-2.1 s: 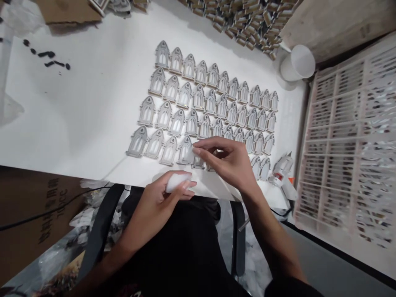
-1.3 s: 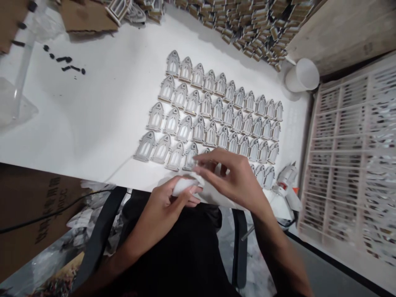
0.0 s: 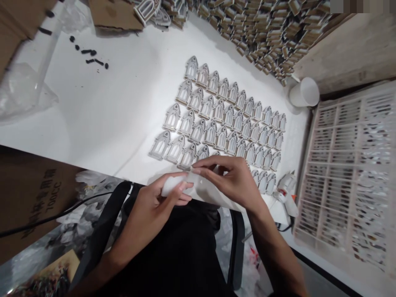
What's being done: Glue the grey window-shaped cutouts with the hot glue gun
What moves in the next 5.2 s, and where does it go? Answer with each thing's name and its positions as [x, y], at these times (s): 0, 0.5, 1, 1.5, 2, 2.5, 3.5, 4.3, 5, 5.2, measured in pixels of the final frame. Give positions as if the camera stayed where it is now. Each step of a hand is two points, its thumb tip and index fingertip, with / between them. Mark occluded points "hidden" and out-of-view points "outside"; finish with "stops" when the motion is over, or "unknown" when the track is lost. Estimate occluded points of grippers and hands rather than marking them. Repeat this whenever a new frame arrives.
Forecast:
stack of translucent white sheets: [173, 185] [169, 187] [172, 185] [168, 184] [163, 179] [156, 181] [145, 178] [147, 163] [151, 162] [156, 169]
translucent white sheet: [192, 177] [188, 158] [186, 161] hidden hidden hidden hidden hidden hidden hidden
translucent white sheet: hidden hidden hidden [189, 162] [173, 152] hidden hidden hidden hidden hidden
left hand: [187, 182]/[187, 177] [183, 185]/[184, 183] [186, 182]/[186, 179] [182, 181]/[183, 175] [175, 176]/[174, 165] [169, 177]/[172, 174] [161, 172]/[162, 172] [162, 155]/[163, 158] [163, 156]/[168, 157] [173, 165]/[174, 163]
right hand: [194, 169]/[192, 168] [194, 154]/[193, 153] [191, 154]/[191, 151] [191, 159]/[191, 156] [177, 149]/[176, 144] [168, 162]/[169, 162] [157, 171]/[152, 163] [171, 107]/[171, 110] [167, 129]/[166, 121] [171, 162]/[165, 159]

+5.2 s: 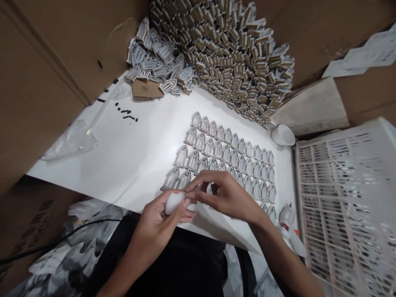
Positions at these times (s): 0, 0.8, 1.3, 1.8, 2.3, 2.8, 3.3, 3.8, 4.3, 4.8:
stack of translucent white sheets: [174, 202] [167, 205] [170, 207] [172, 206] [195, 203] [197, 197] [195, 196] [199, 198] [201, 198] [202, 205]
left hand: [191, 199]/[188, 196] [183, 200]/[178, 190] [187, 203]/[182, 193] [186, 202]/[182, 195] [215, 204]/[205, 201] [214, 195]/[205, 193] [211, 193]/[203, 191] [216, 196]/[208, 195] [218, 198]/[208, 190] [219, 203]/[208, 195]
right hand: [189, 196]/[184, 194] [197, 163]/[185, 152] [195, 157]/[195, 156] [194, 159]/[196, 154] [209, 201]/[209, 201] [210, 163]/[208, 161] [207, 164]/[206, 163] [216, 191]/[214, 191] [220, 164]/[218, 165] [216, 164]/[215, 162]

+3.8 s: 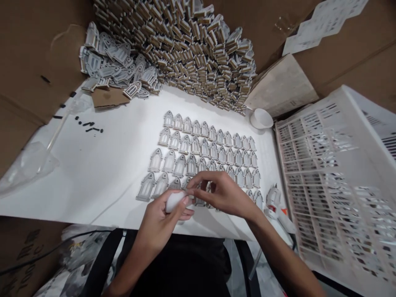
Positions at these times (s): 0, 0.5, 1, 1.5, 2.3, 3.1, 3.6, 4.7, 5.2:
stack of translucent white sheets: [175, 201] [176, 201] [178, 208] [190, 204] [188, 203] [190, 200] [191, 200] [201, 201] [202, 199]
left hand: [190, 196]/[187, 195] [190, 198]/[186, 191] [191, 204]/[187, 196] [206, 202]/[202, 198] [203, 200]/[200, 197] [205, 196]/[200, 192] [206, 196]/[202, 192] [215, 198]/[211, 196] [215, 197]/[212, 196]
right hand: [189, 191]/[187, 192] [196, 162]/[195, 163] [192, 162]/[192, 161] [202, 193]/[199, 192] [199, 195]/[197, 193] [206, 165]/[204, 163] [205, 167]/[203, 161] [216, 166]/[215, 165] [217, 177]/[214, 172]

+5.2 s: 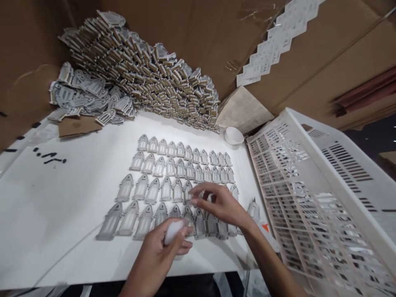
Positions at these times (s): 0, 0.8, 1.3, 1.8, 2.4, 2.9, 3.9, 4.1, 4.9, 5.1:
stack of translucent white sheets: [176, 230] [187, 225] [187, 224] [199, 225] [199, 222] [199, 223] [208, 225] [208, 224] [221, 222] [222, 220]
left hand: [187, 226]/[189, 225] [200, 219]/[199, 216] [197, 219]/[197, 217] [215, 221]/[210, 220] [211, 217]/[208, 215] [211, 217]/[209, 216] [220, 219]/[217, 220] [220, 219]/[217, 220] [237, 220]/[233, 223] [238, 217]/[231, 219]
right hand: [189, 202]/[188, 196] [205, 192]/[205, 193] [199, 192]/[200, 191] [213, 216]/[212, 216] [212, 192]/[211, 190] [212, 192]/[210, 190] [231, 193]/[229, 193] [228, 192]/[224, 191] [234, 215]/[231, 215] [240, 202]/[234, 197]

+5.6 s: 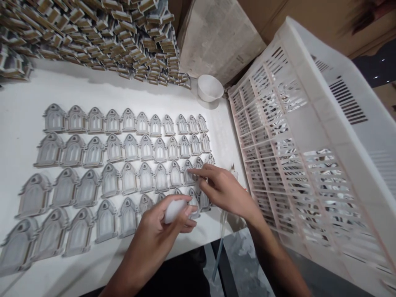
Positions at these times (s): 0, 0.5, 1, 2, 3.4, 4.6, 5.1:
stack of translucent white sheets: [176, 210] [177, 213] [176, 215] [189, 278] [193, 237] outside outside
translucent white sheet: [196, 185] [201, 171] [200, 171] [198, 171] [198, 171] hidden hidden
translucent white sheet: hidden hidden hidden hidden hidden outside [18, 168]
left hand: [193, 202]/[191, 200] [193, 210]/[192, 204] [192, 212]/[192, 206] outside/[209, 253] [208, 237]/[208, 231] outside/[98, 253] outside
right hand: [201, 179]/[188, 171] [205, 166]/[203, 168] [202, 166]/[200, 165] [208, 267]/[205, 261] [215, 160]/[208, 160] [47, 268]/[83, 245] [31, 153]/[31, 155]

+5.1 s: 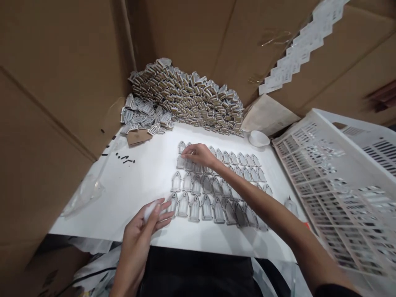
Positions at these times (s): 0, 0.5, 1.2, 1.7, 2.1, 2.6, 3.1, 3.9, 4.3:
stack of translucent white sheets: [152, 210] [158, 206] [183, 202] [161, 205] [157, 208] [158, 214] [174, 217] [184, 209] [183, 205]
translucent white sheet: hidden hidden hidden [186, 174] [189, 164] stops
translucent white sheet: hidden hidden hidden hidden hidden hidden hidden [194, 198] [198, 182]
left hand: [161, 204]/[163, 200] [166, 200]/[167, 197] [194, 194]/[194, 190] [167, 198]/[172, 196] [161, 203]/[168, 200] [164, 207]/[170, 204] [184, 208]/[188, 206] [195, 200]/[195, 198] [193, 196]/[193, 193]
right hand: [183, 156]/[182, 157] [181, 158]/[181, 159] [190, 186]/[192, 187] [185, 169]/[188, 171] [193, 160]/[192, 162] [190, 161]/[191, 163] [188, 199]/[187, 198] [191, 188]/[185, 187] [197, 173]/[196, 173]

